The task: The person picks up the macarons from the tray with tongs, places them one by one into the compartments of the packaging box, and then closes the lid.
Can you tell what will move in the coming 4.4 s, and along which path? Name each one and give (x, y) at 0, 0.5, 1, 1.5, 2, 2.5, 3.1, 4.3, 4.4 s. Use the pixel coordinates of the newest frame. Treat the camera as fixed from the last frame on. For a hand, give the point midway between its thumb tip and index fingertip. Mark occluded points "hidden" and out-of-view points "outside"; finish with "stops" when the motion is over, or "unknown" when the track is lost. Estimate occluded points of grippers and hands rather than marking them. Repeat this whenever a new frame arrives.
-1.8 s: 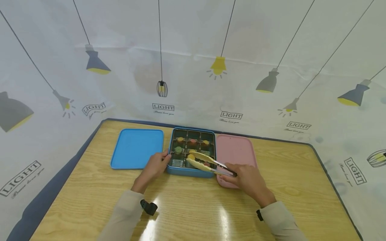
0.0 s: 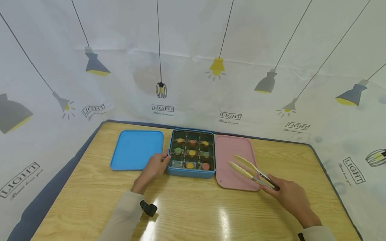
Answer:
yellow-tipped metal tongs: (255, 174) (268, 183) (269, 184) (261, 181) (247, 172) (228, 164) (209, 161) (196, 161) (196, 161)
yellow macaron: hidden hidden (249, 170) (241, 167) (226, 158) (207, 151) (188, 149) hidden hidden
right hand: (261, 180) (273, 187) (272, 187) (265, 185) (252, 176) (235, 168) (216, 164) (204, 164) (204, 164)

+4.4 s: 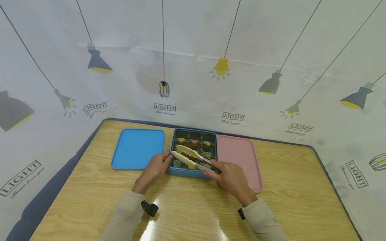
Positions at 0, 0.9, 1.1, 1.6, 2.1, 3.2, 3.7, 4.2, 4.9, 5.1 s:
yellow-tipped metal tongs: (198, 161) (242, 153) (255, 151) (274, 152) (284, 158) (280, 170) (279, 171) (280, 168) (280, 177) (280, 177)
left hand: (173, 150) (173, 150) (173, 150) (174, 150) (174, 150) (174, 150) (174, 150) (174, 150) (157, 144) (148, 143)
right hand: (206, 165) (241, 162) (251, 160) (268, 161) (277, 164) (279, 175) (277, 177) (276, 167) (228, 147) (213, 144)

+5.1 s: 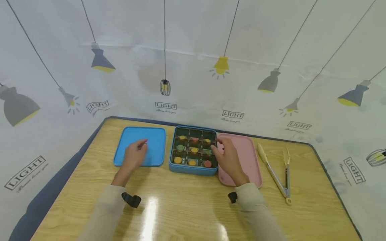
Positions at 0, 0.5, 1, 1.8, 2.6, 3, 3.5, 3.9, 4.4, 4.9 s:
blue box lid: (140, 146) (140, 146) (140, 146) (142, 146) (141, 143) (142, 138) (148, 132) (156, 132) (166, 132) (175, 131)
left hand: (149, 140) (128, 134) (119, 134) (121, 139) (120, 134) (121, 131) (124, 126) (131, 125) (144, 125) (153, 124)
right hand: (213, 141) (178, 140) (163, 139) unknown

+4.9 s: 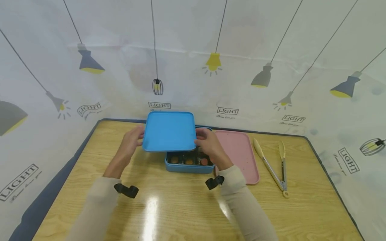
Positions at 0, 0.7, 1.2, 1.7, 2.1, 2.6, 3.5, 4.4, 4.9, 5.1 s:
blue box lid: (170, 131) (184, 132) (188, 131) (191, 123) (192, 120) (193, 125) (191, 133) (192, 140) stops
left hand: (147, 125) (159, 124) (166, 126) (166, 122) (165, 119) (168, 122) (176, 132) (177, 145) (176, 150) (175, 152)
right hand: (195, 134) (209, 137) (214, 135) (218, 127) (219, 123) (219, 126) (210, 139) (208, 149) (207, 155) (206, 155)

